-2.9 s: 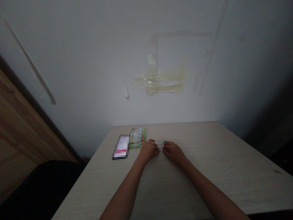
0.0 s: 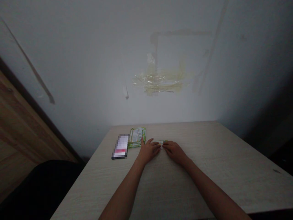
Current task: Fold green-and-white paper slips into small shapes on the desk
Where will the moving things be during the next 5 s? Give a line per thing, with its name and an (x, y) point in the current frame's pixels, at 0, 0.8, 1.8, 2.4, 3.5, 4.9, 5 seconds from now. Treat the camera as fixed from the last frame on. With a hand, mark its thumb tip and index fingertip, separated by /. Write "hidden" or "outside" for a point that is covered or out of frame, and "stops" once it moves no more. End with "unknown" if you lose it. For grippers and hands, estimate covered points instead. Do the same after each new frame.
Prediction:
left hand: (160, 149)/(162, 147) (160, 149)/(162, 146) (159, 147)/(160, 147) (159, 147)/(160, 148) (156, 146)/(158, 145) stops

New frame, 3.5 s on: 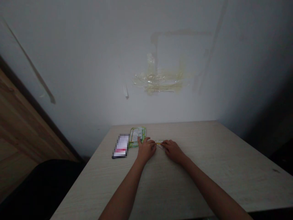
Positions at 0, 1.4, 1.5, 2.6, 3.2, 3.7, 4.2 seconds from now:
left hand: (156, 146)/(158, 145) (155, 145)/(156, 145) (155, 145)/(156, 144) (157, 147)/(158, 146) (159, 150)/(159, 148) (160, 151)/(161, 148) (161, 153)/(161, 148)

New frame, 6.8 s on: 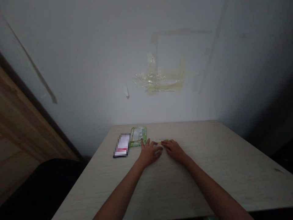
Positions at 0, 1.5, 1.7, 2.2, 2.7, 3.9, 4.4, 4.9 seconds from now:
left hand: (161, 153)/(162, 149) (156, 148)/(157, 144) (154, 147)/(156, 143) (154, 147)/(156, 144) (155, 147)/(156, 144) (157, 149)/(159, 146) (160, 152)/(162, 149) (161, 152)/(163, 148)

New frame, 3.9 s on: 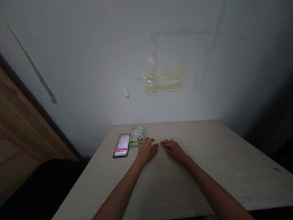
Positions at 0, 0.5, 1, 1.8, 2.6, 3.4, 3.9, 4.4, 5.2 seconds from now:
left hand: (157, 149)/(159, 146) (160, 152)/(162, 148) (161, 152)/(162, 148) (156, 148)/(157, 145) (154, 146)/(156, 143) (157, 149)/(159, 146) (161, 153)/(163, 149) (160, 152)/(163, 149) (159, 150)/(161, 147)

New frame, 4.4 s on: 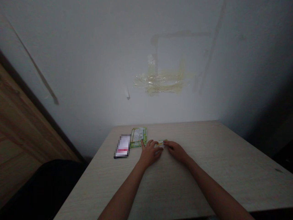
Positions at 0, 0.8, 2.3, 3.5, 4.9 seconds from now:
right hand: (169, 148)/(163, 144) (168, 147)/(164, 145) (168, 146)/(164, 144) (167, 147)/(163, 144) (167, 150)/(162, 150)

